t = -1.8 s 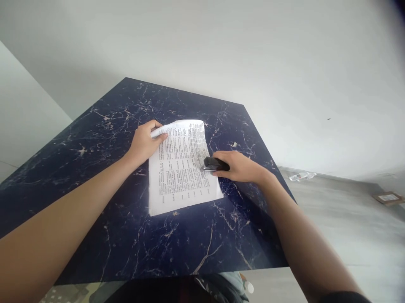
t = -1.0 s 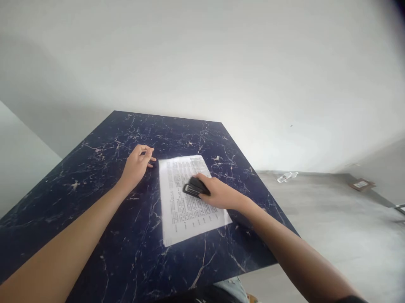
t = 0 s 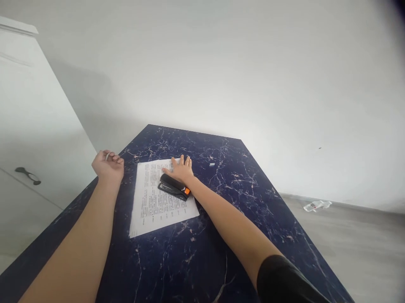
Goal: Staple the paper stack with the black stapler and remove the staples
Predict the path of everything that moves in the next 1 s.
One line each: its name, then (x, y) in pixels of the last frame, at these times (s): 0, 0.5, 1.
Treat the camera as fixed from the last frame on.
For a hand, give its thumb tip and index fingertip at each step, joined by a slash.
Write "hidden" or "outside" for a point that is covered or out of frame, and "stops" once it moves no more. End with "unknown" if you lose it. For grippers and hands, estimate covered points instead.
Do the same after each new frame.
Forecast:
small strip of staples: (212, 164) (203, 162) (170, 150)
left hand: (107, 150)/(108, 155) (119, 146)/(119, 154) (149, 158)/(150, 162)
right hand: (162, 170)/(174, 157) (201, 165)/(200, 160) (169, 153)/(168, 152)

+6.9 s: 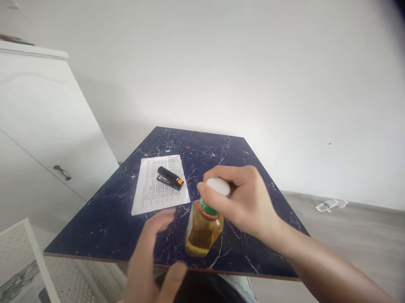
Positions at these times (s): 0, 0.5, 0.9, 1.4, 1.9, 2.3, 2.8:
bottle of tea with white cap: (205, 223) (186, 232) (177, 237) (194, 206) (186, 202) stops
left hand: (199, 251)/(178, 213) (196, 229)/(196, 208) (176, 228)/(195, 200) (211, 228)/(196, 194) (203, 211)/(188, 193) stops
right hand: (201, 184)/(208, 195) (169, 175)/(190, 175) (155, 170)/(178, 173) (183, 176)/(194, 175) (174, 166)/(185, 169) (189, 170)/(175, 175) (196, 172)/(184, 175)

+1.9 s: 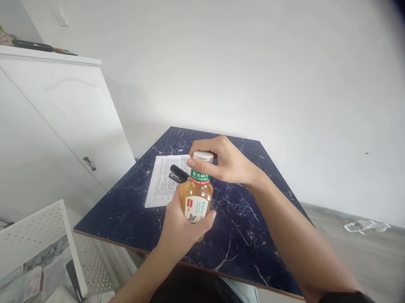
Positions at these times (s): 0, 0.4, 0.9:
right hand: (190, 164)/(199, 168) (203, 168)/(190, 172) (210, 171)/(198, 173)

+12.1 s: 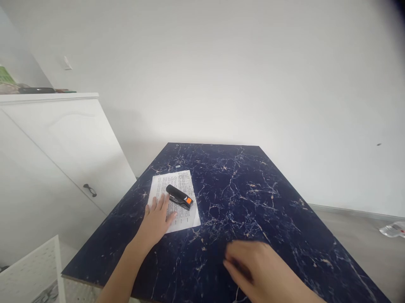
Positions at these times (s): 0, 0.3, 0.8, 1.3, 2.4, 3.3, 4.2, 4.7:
stack of printed paper: (175, 203) (178, 205) (209, 220) (208, 224) stops
black stapler: (180, 198) (179, 195) (224, 186) (209, 193) (214, 197) (211, 192) (208, 197) (213, 199)
small strip of staples: hidden hidden hidden hidden hidden hidden (213, 197) (219, 185)
left hand: (175, 211)/(169, 195) (177, 215)/(171, 198) (211, 237)/(207, 216) (191, 176)/(193, 179) (188, 176)/(196, 180) (201, 180)/(200, 178) (214, 200)/(205, 190) (205, 187)/(202, 184)

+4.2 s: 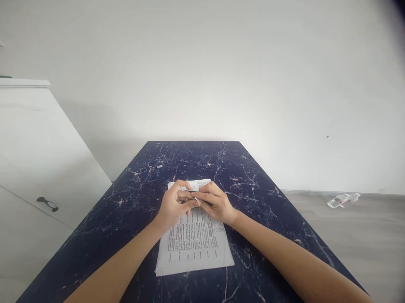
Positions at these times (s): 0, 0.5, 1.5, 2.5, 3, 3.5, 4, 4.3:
small strip of staples: (159, 167) (159, 167) hidden (178, 190) hidden hidden hidden hidden
small strip of staples: (197, 199) (203, 185) (232, 170) stops
left hand: (199, 201)/(189, 191) (188, 189)/(185, 185) (161, 173)/(163, 170) (177, 192)/(181, 186) (181, 203)/(184, 196) (180, 203)/(185, 198) stops
right hand: (198, 203)/(191, 194) (205, 186)/(199, 181) (233, 172)/(232, 165) (233, 173)/(230, 168) (205, 189)/(201, 186) (195, 203)/(192, 194) stops

